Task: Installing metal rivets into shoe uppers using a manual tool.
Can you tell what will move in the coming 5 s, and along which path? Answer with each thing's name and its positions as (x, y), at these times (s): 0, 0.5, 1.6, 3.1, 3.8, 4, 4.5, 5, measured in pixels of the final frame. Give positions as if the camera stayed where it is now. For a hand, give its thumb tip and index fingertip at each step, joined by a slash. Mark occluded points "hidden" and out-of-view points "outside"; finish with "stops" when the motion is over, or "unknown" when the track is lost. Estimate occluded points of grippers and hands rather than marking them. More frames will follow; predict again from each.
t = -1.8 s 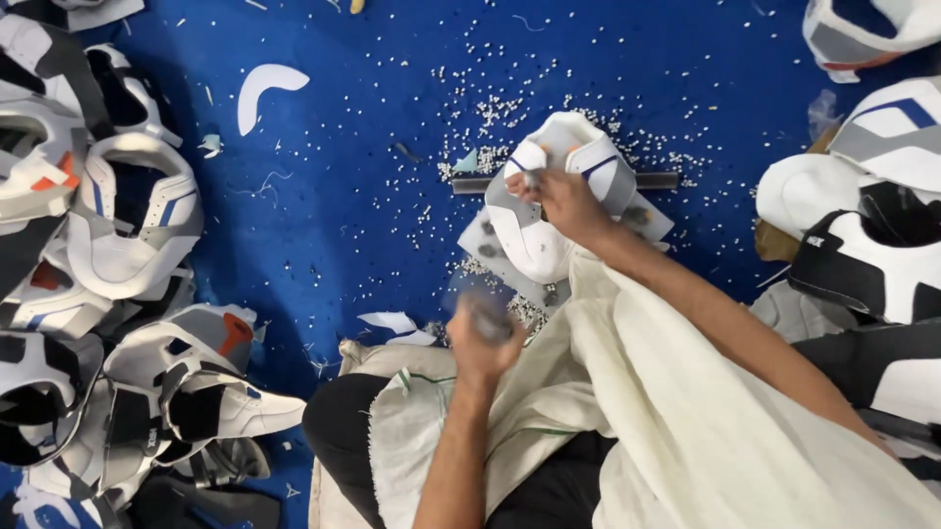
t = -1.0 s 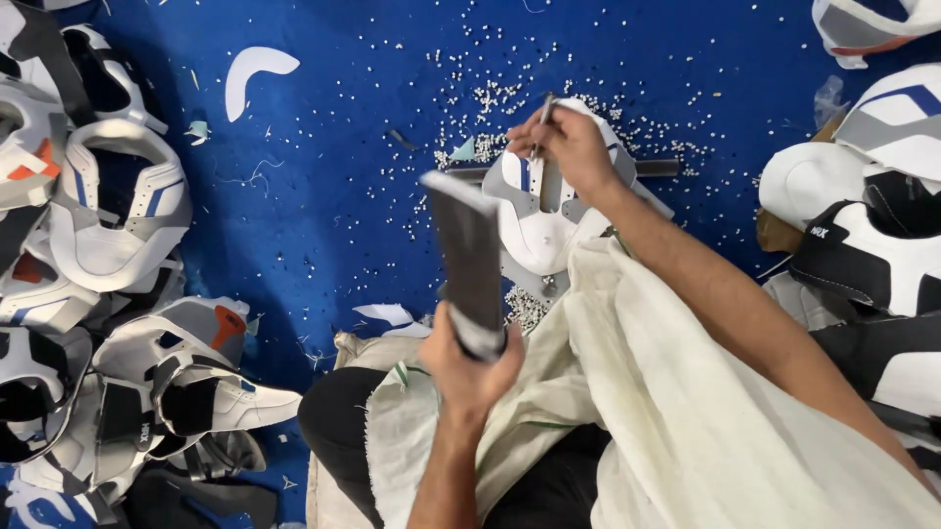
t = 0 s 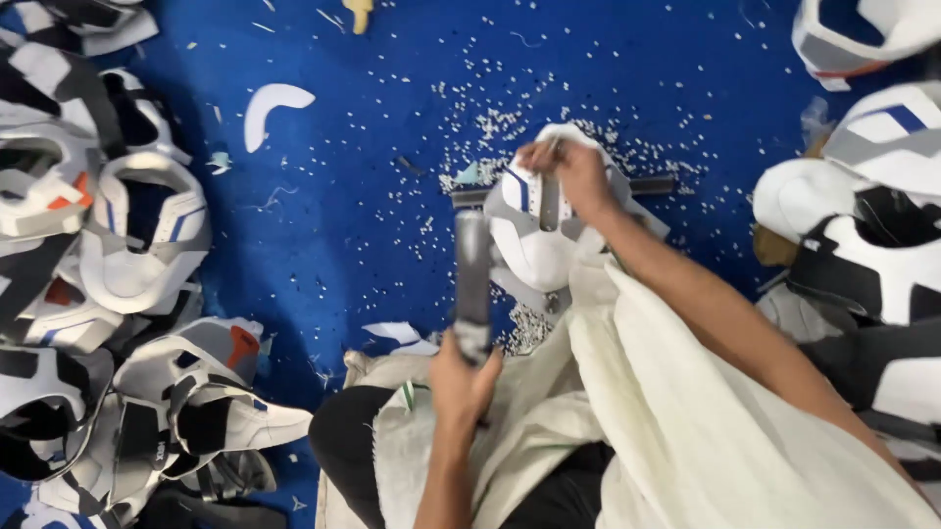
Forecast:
flat metal striking bar with wrapped handle: (472, 287) (481, 353) (481, 353) (472, 345) (473, 300) (382, 473) (482, 283) (495, 277)
small metal punch: (553, 153) (789, 69) (614, 83) (556, 216) (563, 179) (561, 182) (568, 172) (569, 161)
white and grey shoe upper with blue stripes: (551, 209) (551, 209) (33, 303) (315, 275) stops
white and grey shoe upper with blue stripes: (868, 37) (868, 37) (551, 101) (554, 206) stops
left hand: (498, 347)/(468, 332) (489, 256)/(455, 242) (505, 157)/(521, 120) (500, 419)/(452, 356) (527, 358)/(490, 338) (531, 423)/(475, 387) (534, 341)/(501, 332) (541, 333)/(508, 322)
right hand: (543, 159)/(531, 146) (770, 76)/(764, 59) (586, 108)/(580, 69) (555, 223)/(548, 222) (561, 185)/(555, 191) (555, 201)/(548, 203) (563, 184)/(557, 190) (564, 175)/(558, 177)

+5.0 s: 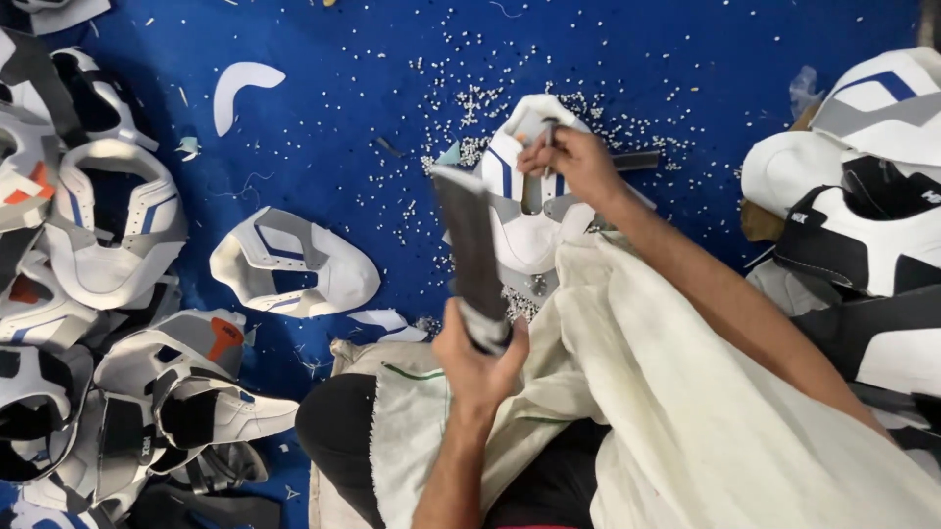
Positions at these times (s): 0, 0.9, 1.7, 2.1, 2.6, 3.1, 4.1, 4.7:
flat metal striking bar with wrapped handle: (473, 262) (501, 252) (449, 283) (373, 503) (436, 300) (475, 263) (481, 255) (469, 265)
small metal punch: (548, 138) (559, 143) (531, 143) (506, 185) (509, 163) hidden hidden (516, 152)
left hand: (523, 317)/(489, 307) (527, 309)/(496, 300) (492, 332)/(459, 317) (478, 426)/(418, 406) (485, 347)/(444, 324) (493, 324)/(466, 317) (498, 311)/(472, 307) (498, 314)/(468, 305)
right hand: (544, 153)/(538, 155) (553, 151)/(538, 144) (535, 136)/(527, 141) (506, 195)/(502, 199) (507, 161)/(502, 171) (502, 204)/(490, 191) (508, 183)/(493, 178) (517, 161)/(497, 153)

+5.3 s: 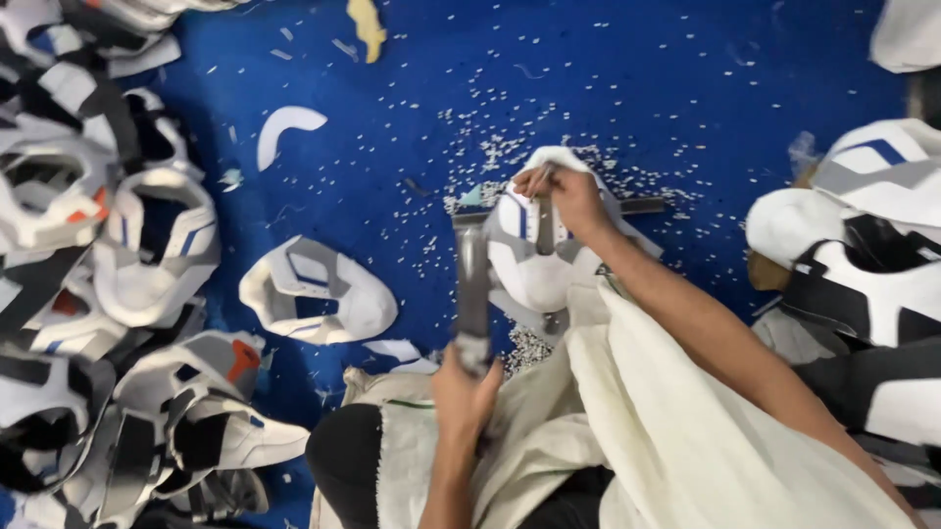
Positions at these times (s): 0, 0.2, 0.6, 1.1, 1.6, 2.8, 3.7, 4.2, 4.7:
flat metal striking bar with wrapped handle: (472, 301) (465, 366) (478, 346) (478, 346) (478, 346) (478, 346) (459, 352) (515, 292) (375, 480)
small metal punch: (545, 178) (619, 150) (836, 178) (691, 184) (545, 190) hidden (548, 229) (551, 230) (558, 212)
white and grey shoe upper with blue stripes: (550, 229) (550, 229) (572, 188) hidden hidden hidden hidden hidden hidden
white and grey shoe upper with blue stripes: (882, 169) (882, 169) (882, 169) outside (546, 249) (541, 215) stops
left hand: (496, 354)/(465, 343) (475, 404)/(437, 389) (529, 211)/(502, 196) (398, 320)/(401, 318) (558, 279)/(595, 246) (520, 303)/(544, 268) (481, 408)/(438, 359) (526, 355)/(500, 334) (518, 383)/(470, 350)
right hand: (535, 181)/(526, 173) (632, 134)/(618, 141) (827, 187)/(829, 167) (925, 117)/outside (550, 212)/(543, 215) (604, 248)/(570, 230) (549, 235)/(538, 233) (548, 243)/(535, 233) (553, 219)/(546, 223)

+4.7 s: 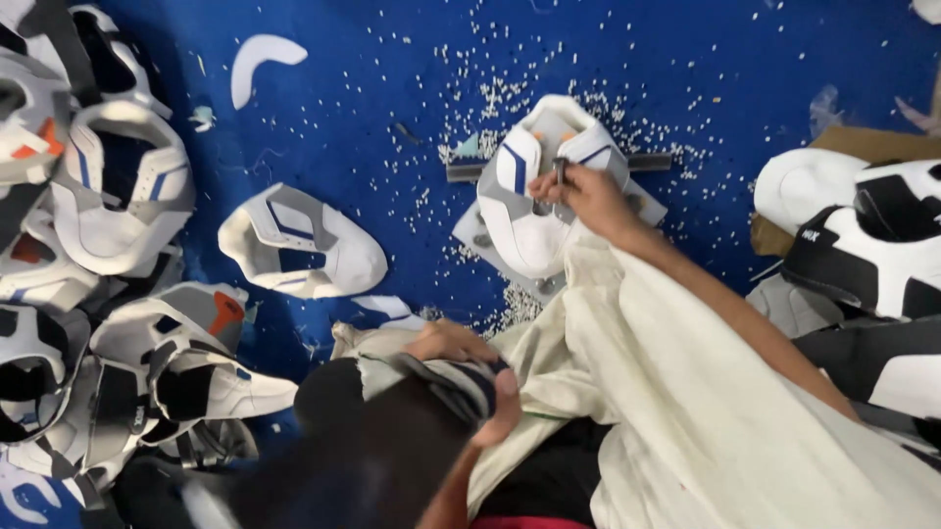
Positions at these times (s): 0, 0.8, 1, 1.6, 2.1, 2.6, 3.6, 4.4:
flat metal striking bar with wrapped handle: (368, 456) (507, 255) (459, 301) (475, 356) (405, 406) (438, 257) (371, 473) (500, 246)
small metal punch: (560, 176) (563, 173) (571, 143) (571, 139) (578, 117) (545, 146) (525, 165) hidden
left hand: (517, 358)/(467, 323) (529, 317)/(499, 305) (529, 317)/(497, 304) (536, 303)/(504, 286) (532, 323)/(499, 302) (491, 317)/(463, 306) (487, 382)/(434, 359) (509, 308)/(480, 294)
right hand: (554, 185)/(547, 188) (561, 182)/(550, 173) (561, 154)/(554, 155) (562, 155)/(556, 153) (566, 127)/(561, 130) (544, 147)/(539, 145) (520, 179)/(512, 181) (528, 186)/(515, 181)

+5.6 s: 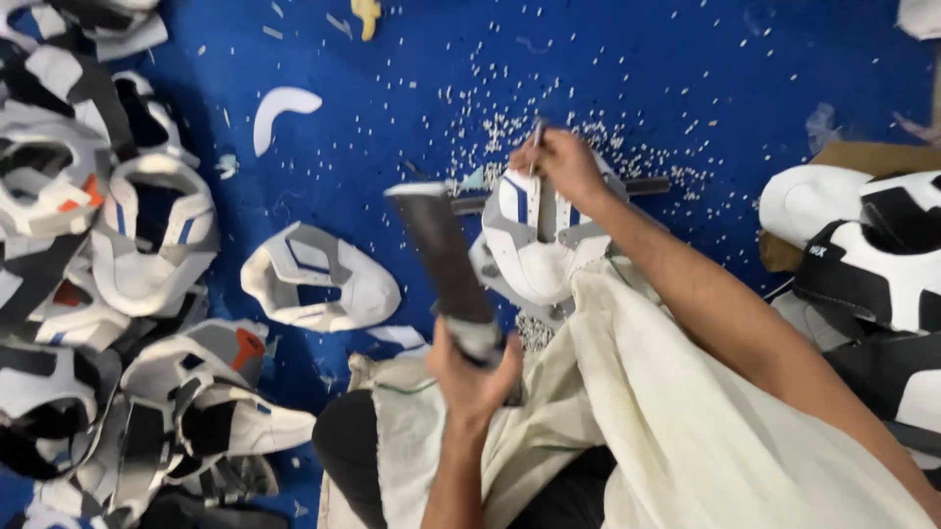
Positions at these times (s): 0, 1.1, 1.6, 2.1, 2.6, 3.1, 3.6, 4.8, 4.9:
flat metal striking bar with wrapped handle: (448, 276) (506, 337) (506, 337) (506, 337) (506, 337) hidden hidden (459, 331) (459, 317)
small metal punch: (535, 145) (810, 146) (899, 171) (623, 245) (590, 98) hidden hidden (558, 220) (558, 220)
white and grey shoe upper with blue stripes: (547, 220) (570, 187) (119, 219) (53, 193) stops
white and grey shoe upper with blue stripes: (810, 201) (812, 199) (878, 168) (530, 212) (526, 99) (545, 208) (555, 209) stops
left hand: (513, 329)/(477, 312) (541, 199)/(506, 190) (443, 327)/(443, 325) (555, 268)/(522, 221) (495, 162)/(494, 126) (515, 292)/(540, 253) (523, 286)/(545, 257) (476, 413)/(430, 350) (489, 403)/(433, 337)
right hand: (530, 144)/(526, 146) (795, 153)/(804, 142) (828, 196)/(885, 163) (590, 257)/(595, 237) (578, 111)/(564, 81) (609, 239)/(574, 215) (616, 250)/(593, 214) (558, 227)/(547, 227) (557, 230)/(537, 224)

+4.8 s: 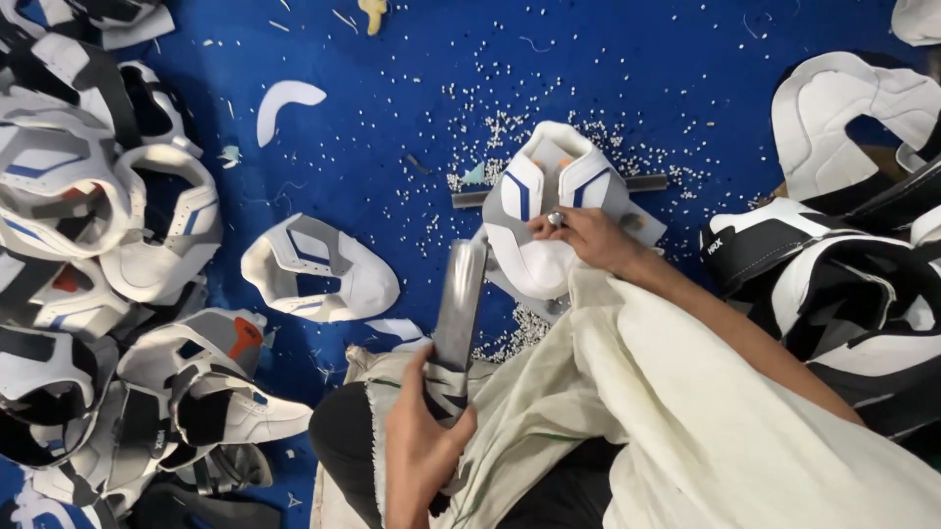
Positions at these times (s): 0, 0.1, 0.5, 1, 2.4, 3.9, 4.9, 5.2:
flat metal striking bar with wrapped handle: (456, 323) (456, 307) (500, 284) (478, 390) (448, 347) (431, 471) (477, 282) (478, 346)
small metal punch: (554, 220) (555, 221) (555, 218) (556, 215) (571, 160) (525, 223) (535, 205) (526, 200)
left hand: (471, 405)/(426, 342) (484, 393)/(430, 328) (527, 346)/(501, 332) (469, 338)/(467, 341) (524, 326)/(495, 309) (502, 384)/(466, 373) (514, 340)/(482, 330) (498, 326)/(489, 323)
right hand: (555, 228)/(544, 228) (554, 231)/(534, 224) (558, 221)/(552, 217) (558, 218)/(548, 218) (567, 169)/(557, 171) (526, 228)/(518, 227) (524, 209)/(516, 206) (529, 205)/(521, 207)

